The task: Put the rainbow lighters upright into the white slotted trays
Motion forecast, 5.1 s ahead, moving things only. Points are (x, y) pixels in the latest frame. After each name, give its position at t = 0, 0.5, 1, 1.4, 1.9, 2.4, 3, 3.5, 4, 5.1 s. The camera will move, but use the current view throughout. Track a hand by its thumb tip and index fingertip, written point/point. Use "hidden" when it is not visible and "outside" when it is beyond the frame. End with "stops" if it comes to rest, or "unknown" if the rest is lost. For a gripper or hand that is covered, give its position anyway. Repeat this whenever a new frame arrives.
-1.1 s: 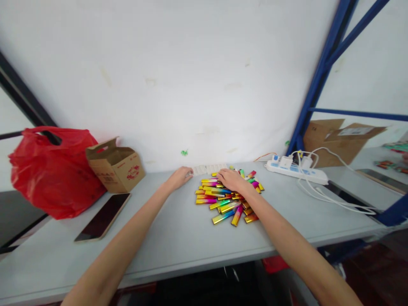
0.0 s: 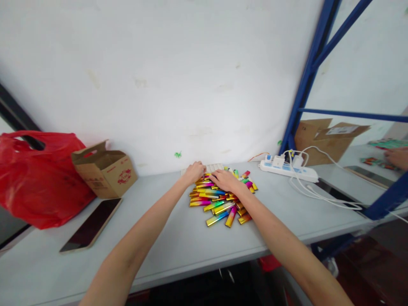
white slotted tray: (214, 167) (204, 162) (168, 206) (179, 205) (189, 203) (193, 204) (191, 205) stops
blue and gold lighter: hidden hidden (209, 178) (205, 174) (187, 166) (180, 178) (165, 185) (167, 195) (146, 199) (146, 199)
left hand: (203, 173)/(204, 173) (195, 168)/(195, 169) (154, 219)/(153, 219) (166, 217)/(167, 204) (181, 217)/(182, 201) (185, 218)/(183, 201) (185, 219)/(182, 203) (183, 219)/(182, 201) (180, 219)/(173, 207) (179, 220)/(169, 209)
right hand: (209, 176)/(212, 178) (219, 172)/(216, 170) (218, 181)/(215, 177) (216, 177)/(215, 174) (203, 160)/(204, 162) (186, 177)/(193, 188) (179, 185)/(183, 191) (175, 195)/(186, 197) (199, 202)/(200, 203) (193, 171)/(201, 175)

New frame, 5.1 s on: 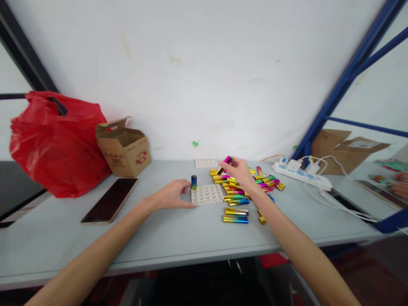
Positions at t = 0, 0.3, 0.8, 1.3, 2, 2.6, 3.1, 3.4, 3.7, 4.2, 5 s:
magenta and gold lighter: (224, 165) (215, 170) (216, 179) (204, 179) (197, 185) stops
silver and gold lighter: hidden hidden hidden hidden hidden (242, 168) (243, 166) (231, 162) (221, 172) (215, 174) (201, 187)
right hand: (219, 161)/(223, 167) (214, 161)/(211, 167) (213, 168)/(217, 184) (203, 174)/(200, 179) (191, 186)/(199, 187) (246, 167)/(242, 165) (243, 166)/(242, 168) (228, 157)/(227, 161) (214, 168)/(222, 180) (209, 172)/(212, 181) (197, 190)/(203, 188)

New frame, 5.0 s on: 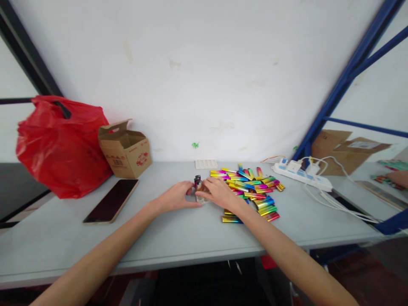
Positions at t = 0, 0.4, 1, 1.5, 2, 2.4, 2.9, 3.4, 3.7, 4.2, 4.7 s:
white slotted tray: (205, 198) (212, 194) (211, 194) (212, 194) (211, 194) (209, 195) (204, 199) (212, 194) stops
magenta and gold lighter: (218, 172) (218, 172) (219, 170) (221, 165) (217, 177) (210, 179) (200, 189) stops
right hand: (197, 191)/(203, 189) (228, 169)/(225, 167) (223, 172)/(221, 169) (218, 158)/(218, 160) (208, 173)/(217, 183) (206, 178)/(211, 186) (197, 194)/(203, 193) (222, 176)/(221, 177) (221, 173)/(220, 173) (220, 164)/(219, 171) (212, 172)/(220, 183)

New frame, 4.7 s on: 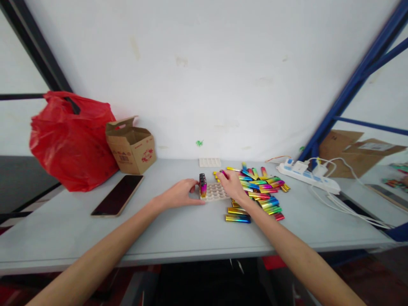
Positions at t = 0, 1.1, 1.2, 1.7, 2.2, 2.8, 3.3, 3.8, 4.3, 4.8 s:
magenta and gold lighter: (224, 174) (207, 190) (207, 190) (204, 193) (197, 192) stops
silver and gold lighter: hidden hidden hidden hidden (232, 170) (231, 171) (230, 159) (222, 169) (216, 173) (206, 180)
right hand: (216, 171)/(224, 181) (203, 194)/(208, 194) (202, 194)/(207, 192) (205, 191)/(210, 192) (235, 170)/(232, 168) (233, 171)/(231, 171) (229, 157)/(229, 160) (218, 159)/(222, 176) (215, 164)/(211, 176) (206, 178)/(206, 176)

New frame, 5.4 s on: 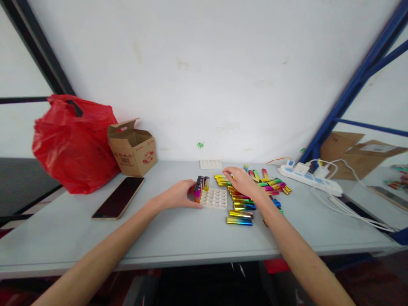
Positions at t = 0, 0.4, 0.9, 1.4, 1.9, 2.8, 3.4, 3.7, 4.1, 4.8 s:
silver and gold lighter: (222, 177) (223, 177) (225, 170) (230, 171) (226, 174) (208, 186) stops
blue and gold lighter: hidden hidden hidden hidden hidden hidden (248, 175) (247, 173) (246, 164) (229, 175)
right hand: (224, 174)/(221, 175) (228, 178)/(223, 175) (228, 172)/(226, 172) (229, 160)/(228, 166) (219, 170)/(227, 181) (204, 184)/(210, 188) (219, 175)/(221, 179) (247, 175)/(246, 174) (242, 164)/(242, 165) (221, 171)/(230, 182)

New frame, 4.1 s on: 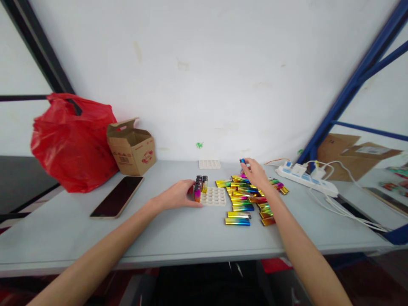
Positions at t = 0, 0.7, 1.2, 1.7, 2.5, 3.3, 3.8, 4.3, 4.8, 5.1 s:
blue and gold lighter: (245, 164) (228, 175) (218, 177) (208, 186) (205, 188) stops
blue and gold lighter: hidden (244, 170) (244, 170) (244, 170) (243, 169) (227, 160) (221, 175) (222, 179) (211, 187) (209, 189)
right hand: (241, 165)/(240, 165) (220, 171)/(228, 182) (212, 177)/(217, 185) (204, 187)/(208, 190) (246, 170)/(236, 167) (223, 159)/(222, 162) (214, 174)/(219, 184) (213, 176)/(221, 186) (206, 185)/(217, 194) (203, 190)/(212, 196)

